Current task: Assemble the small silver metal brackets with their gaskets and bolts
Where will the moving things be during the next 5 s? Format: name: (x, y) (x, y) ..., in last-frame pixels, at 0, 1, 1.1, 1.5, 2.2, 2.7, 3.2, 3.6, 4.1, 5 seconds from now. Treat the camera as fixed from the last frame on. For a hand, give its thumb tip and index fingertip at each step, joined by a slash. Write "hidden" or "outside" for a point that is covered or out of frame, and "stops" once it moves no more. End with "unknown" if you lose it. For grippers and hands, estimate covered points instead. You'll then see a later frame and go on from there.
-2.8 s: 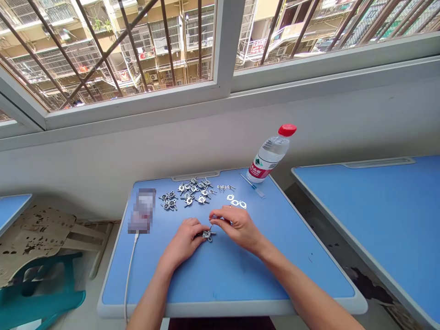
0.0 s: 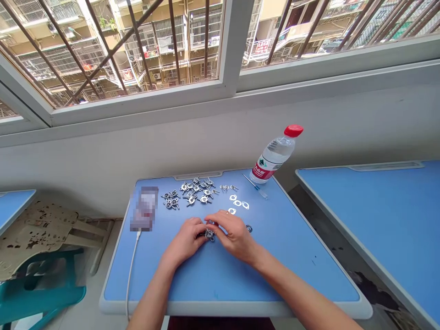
right hand: (210, 223)/(204, 224) (211, 221)/(207, 229) (212, 220)/(208, 228) (212, 225)/(206, 229) (210, 223)/(208, 231) (213, 223)/(200, 217) (212, 224)/(203, 231) (220, 214)/(212, 213) (217, 218)/(207, 219) (217, 216)/(209, 222)

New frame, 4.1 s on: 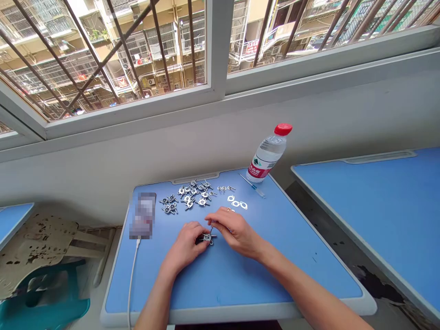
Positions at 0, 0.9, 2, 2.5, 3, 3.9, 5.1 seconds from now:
right hand: (214, 222)/(205, 223) (215, 220)/(207, 226) (213, 223)/(203, 221) (212, 225)/(205, 227) (210, 227)/(201, 228) (210, 229)/(198, 230) (210, 230)/(198, 238)

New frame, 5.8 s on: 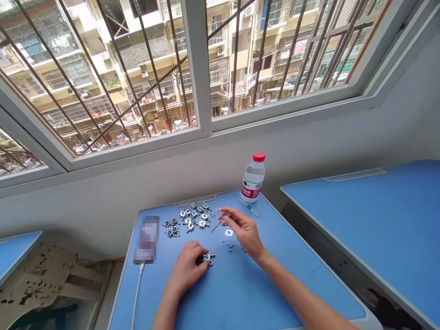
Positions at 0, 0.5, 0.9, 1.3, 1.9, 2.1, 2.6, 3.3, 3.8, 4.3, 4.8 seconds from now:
small silver metal bracket assembly: (207, 258) (197, 242) (195, 235) (193, 229) (195, 232) (196, 230) (197, 232) (202, 239) (206, 242) stops
left hand: (205, 260)/(210, 259) (196, 245)/(198, 241) (194, 238)/(195, 237) (195, 234)/(194, 229) (193, 237)/(196, 234) (195, 236)/(198, 232) (196, 236)/(198, 233) (194, 246)/(205, 233) (204, 244)/(209, 242) (204, 246)/(209, 247) (200, 247)/(207, 248)
right hand: (223, 216)/(219, 212) (227, 210)/(225, 206) (227, 210)/(225, 206) (227, 211)/(225, 206) (223, 213)/(222, 209) (223, 213)/(222, 208) (222, 213)/(221, 210) (221, 224)/(216, 227) (210, 242)/(211, 248) (215, 244)/(211, 250) (210, 246)/(209, 251)

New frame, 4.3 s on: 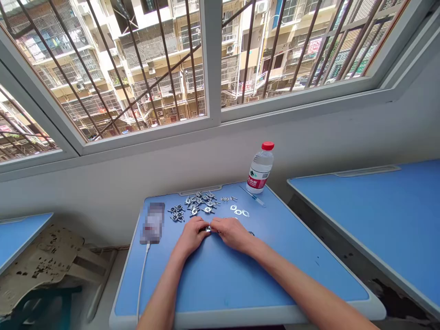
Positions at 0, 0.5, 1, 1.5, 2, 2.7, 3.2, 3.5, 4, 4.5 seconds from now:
right hand: (219, 229)/(215, 234) (214, 231)/(213, 236) (218, 230)/(216, 230) (220, 229)/(216, 232) (222, 230)/(215, 233) (219, 236)/(217, 234) (213, 237)/(215, 233) (211, 238)/(215, 234) (216, 238)/(216, 237) (220, 233)/(220, 239)

